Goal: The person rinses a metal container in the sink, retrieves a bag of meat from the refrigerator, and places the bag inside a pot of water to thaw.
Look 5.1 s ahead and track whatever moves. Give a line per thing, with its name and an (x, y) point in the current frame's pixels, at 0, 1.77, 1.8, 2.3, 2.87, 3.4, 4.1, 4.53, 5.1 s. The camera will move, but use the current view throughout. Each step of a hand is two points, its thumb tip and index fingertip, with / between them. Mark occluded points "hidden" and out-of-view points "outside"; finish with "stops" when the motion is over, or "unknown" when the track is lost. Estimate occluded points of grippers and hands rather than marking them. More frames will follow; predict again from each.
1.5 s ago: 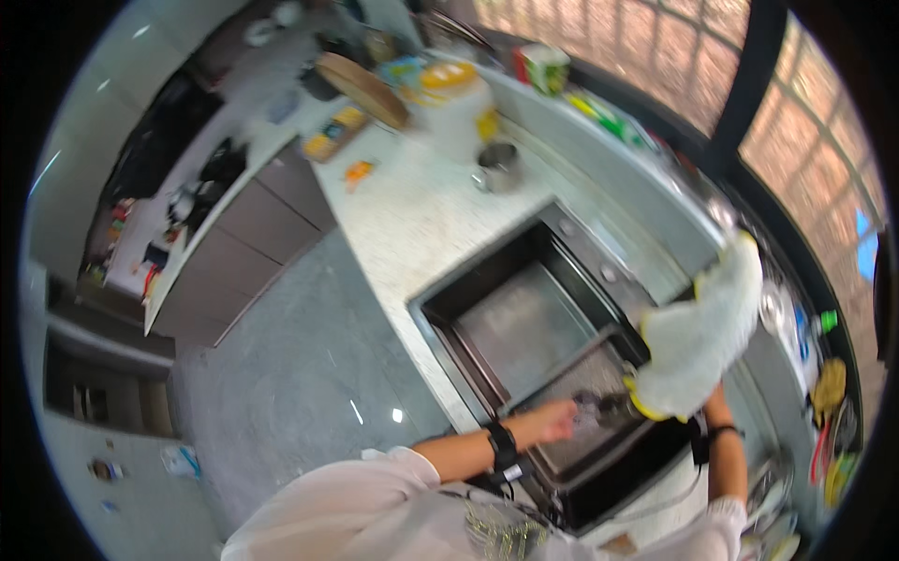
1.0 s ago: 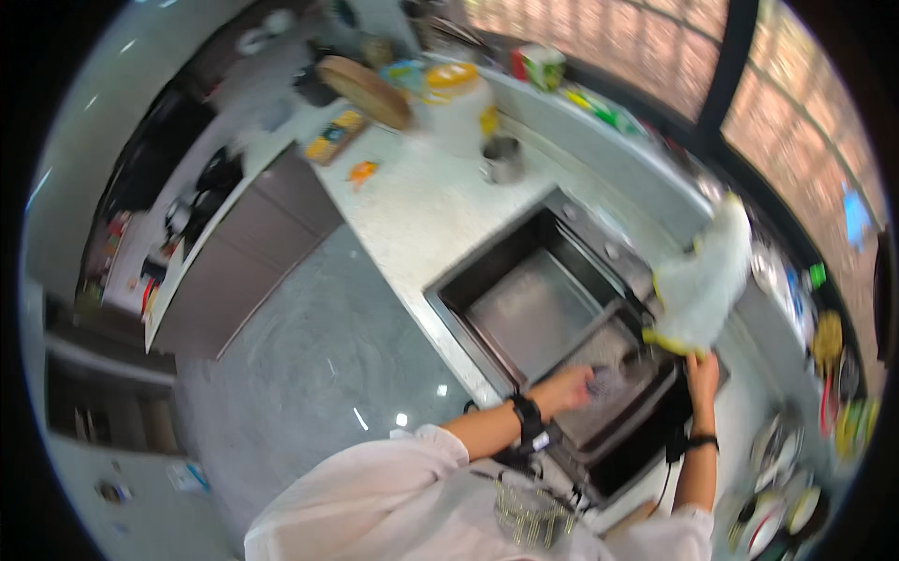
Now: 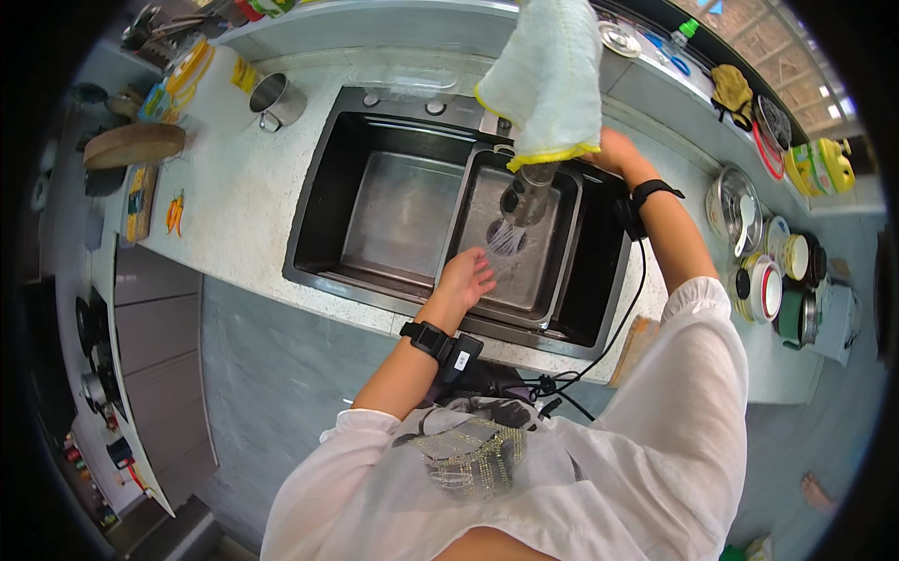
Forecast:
dark metal swivel faucet: (528, 194) (528, 194) (528, 194) (528, 194) (528, 194) (528, 194) (505, 192) (354, 94) (350, 77)
left hand: (482, 249)/(485, 249) (478, 244)/(479, 246) (478, 243)/(479, 246) (478, 249)/(480, 251) (466, 251)/(471, 252) (456, 257)/(461, 257) (387, 244)/(400, 239) (361, 256)/(377, 248) (368, 258)/(383, 252)
right hand: (578, 150)/(574, 129) (566, 133)/(581, 127) (565, 134)/(579, 127) (567, 139)/(574, 129) (566, 131)/(580, 123) (570, 131)/(584, 123) (543, 199)/(545, 191) (391, 122)/(402, 90) (521, 256)/(521, 225)

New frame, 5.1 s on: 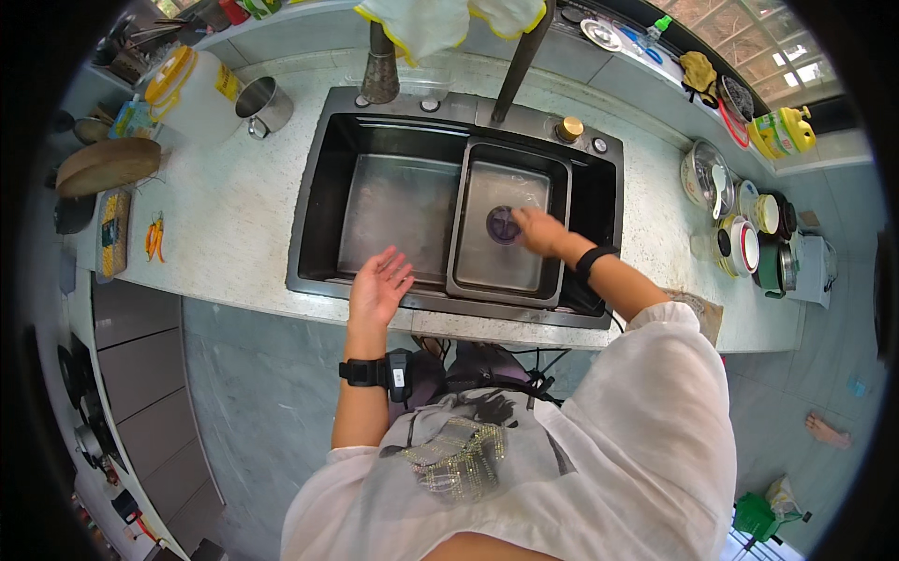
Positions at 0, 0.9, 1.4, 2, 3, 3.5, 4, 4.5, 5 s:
left hand: (383, 255)/(394, 248) (386, 259)/(395, 254) (378, 272)/(389, 264) (378, 271)/(388, 264) (376, 273)/(385, 267) (388, 264)/(397, 260) (385, 270)/(394, 264) (394, 267)/(406, 261) (391, 269)/(403, 263)
right hand: (519, 241)/(515, 212) (472, 238)/(486, 207) (468, 232)/(483, 203) (478, 203)/(504, 182) (482, 185)/(514, 174) (468, 195)/(492, 180) (483, 203)/(499, 179) (477, 209)/(478, 179) (464, 218)/(465, 188)

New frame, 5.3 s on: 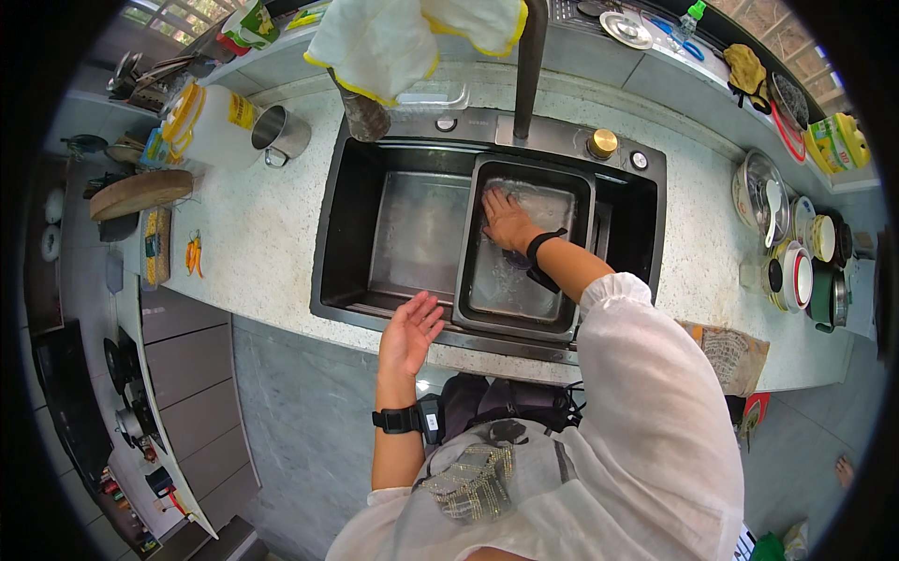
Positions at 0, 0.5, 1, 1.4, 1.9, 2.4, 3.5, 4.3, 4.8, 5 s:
rectangular metal basin: (525, 245) (522, 245) (524, 246) (531, 248) (533, 245) (550, 250) (549, 248) (551, 250) (546, 247) (546, 245)
left hand: (411, 302)/(426, 293) (412, 304)/(426, 296) (463, 285)/(454, 277) (463, 284)/(459, 281) (467, 284)/(464, 283) (482, 292)/(485, 287) (485, 297)/(487, 296) (493, 300)/(493, 306) (493, 294)/(485, 302) (491, 293)/(484, 304)
right hand: (488, 227)/(486, 197) (491, 225)/(493, 193) (502, 257)/(517, 228) (509, 232)/(529, 207) (507, 221)/(529, 194) (534, 238)/(575, 231) (508, 266)/(502, 240) (547, 277)/(525, 261) (519, 294)/(497, 286) (520, 285)/(499, 272)

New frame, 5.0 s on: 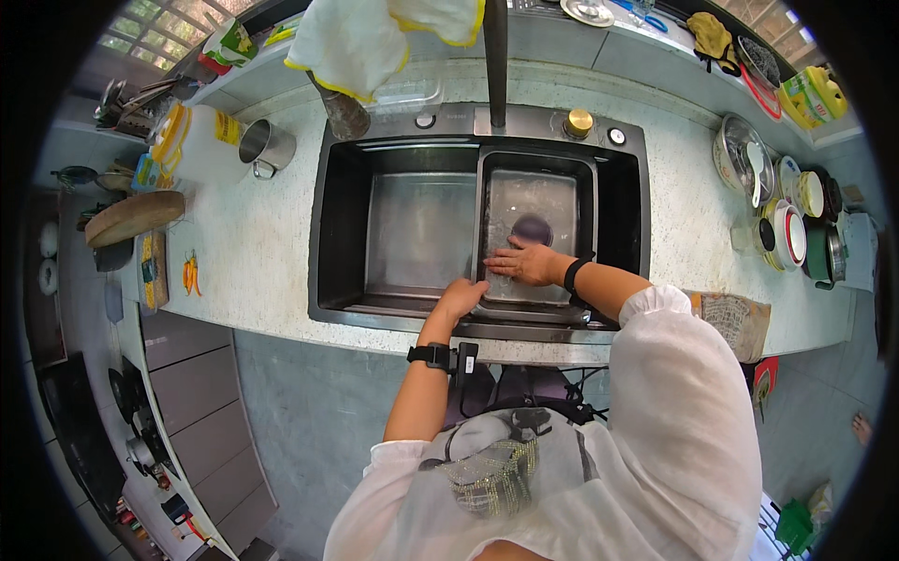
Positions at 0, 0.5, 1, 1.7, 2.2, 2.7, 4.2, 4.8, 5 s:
left hand: (486, 282)/(481, 294) (485, 284)/(475, 298) (493, 286)/(489, 292) (487, 293)/(480, 284) (488, 288)/(482, 281) (478, 284)/(476, 276) (469, 281)/(470, 272) stops
right hand: (515, 273)/(492, 262) (513, 239)/(503, 212) (539, 190)/(561, 182) (500, 214)/(497, 188) (529, 307)/(519, 303) (572, 264)/(572, 264) (570, 285)/(568, 281) (505, 279)/(503, 285) (499, 247)/(496, 252)

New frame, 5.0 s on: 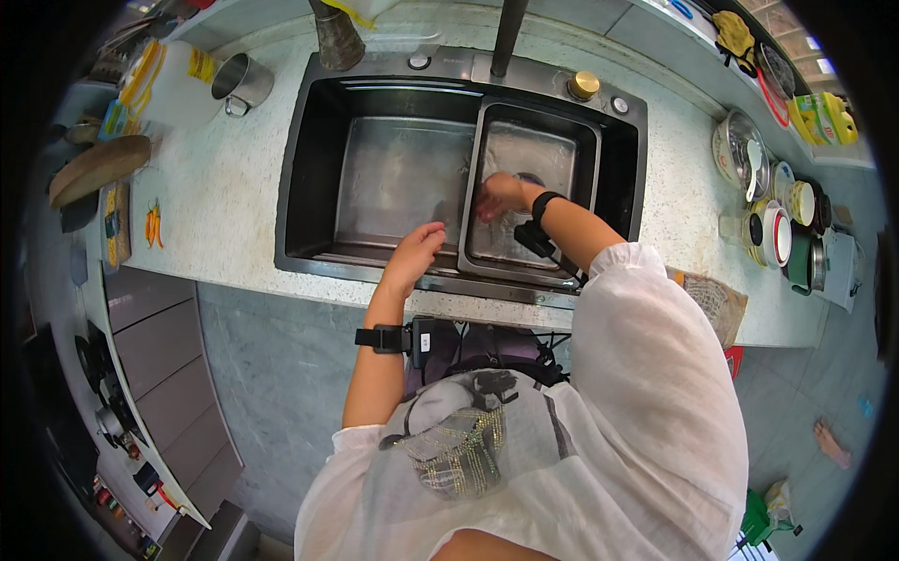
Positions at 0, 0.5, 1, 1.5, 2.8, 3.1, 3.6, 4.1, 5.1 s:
left hand: (442, 232)/(443, 226) (450, 232)/(450, 226) (445, 235)/(445, 230) (440, 235)/(442, 230) (432, 234)/(436, 229) (430, 233)/(435, 229) (419, 232)/(426, 228) (398, 235)/(404, 231) (396, 228)/(404, 224)
right hand: (480, 201)/(475, 206) (530, 206)/(539, 215) (529, 190)/(537, 204) (518, 178)/(523, 192) (534, 261)/(537, 262) (476, 238)/(476, 249) (546, 224)/(549, 222) (512, 150)/(512, 136) (560, 184)/(570, 166)

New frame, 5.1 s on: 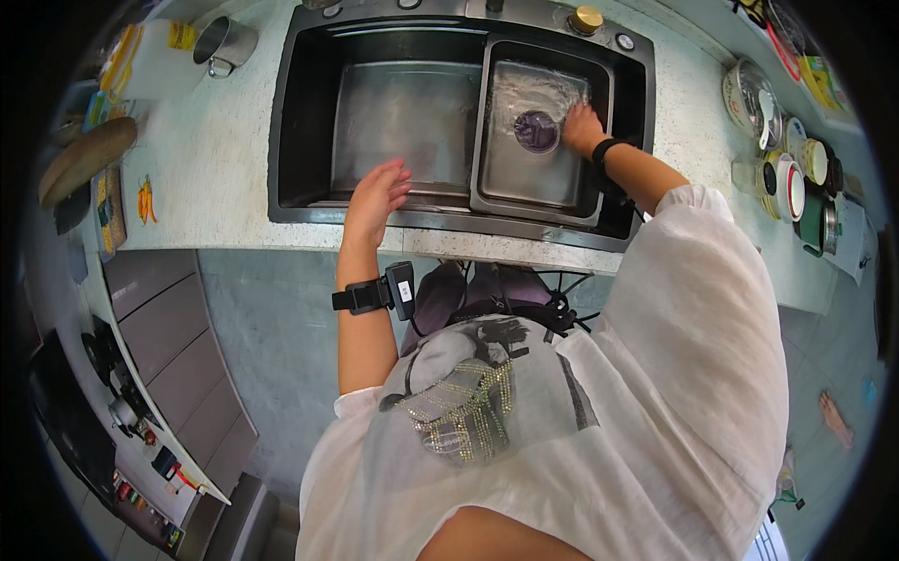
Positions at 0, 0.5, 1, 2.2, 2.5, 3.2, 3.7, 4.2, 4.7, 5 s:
rectangular metal basin: (541, 130) (541, 130) (541, 130) (541, 130) (541, 130) (551, 136) (535, 145) (538, 154) (534, 160) (532, 138)
left hand: (393, 167)/(402, 164) (406, 158)/(415, 152) (399, 170)/(408, 165) (390, 174)/(398, 169) (450, 166)/(451, 161) (481, 159)/(474, 165) (447, 159)/(456, 157) (458, 180)/(464, 187) (446, 175)/(455, 182) (460, 170)/(455, 158)
right hand: (565, 123)/(574, 106) (594, 214)/(594, 204) (599, 121)/(601, 106) (541, 96)/(545, 101) (574, 138)/(577, 137) (608, 185)/(614, 186) (594, 84)/(604, 93) (568, 67)/(590, 68) (594, 88)/(601, 98) (612, 166)/(625, 163)

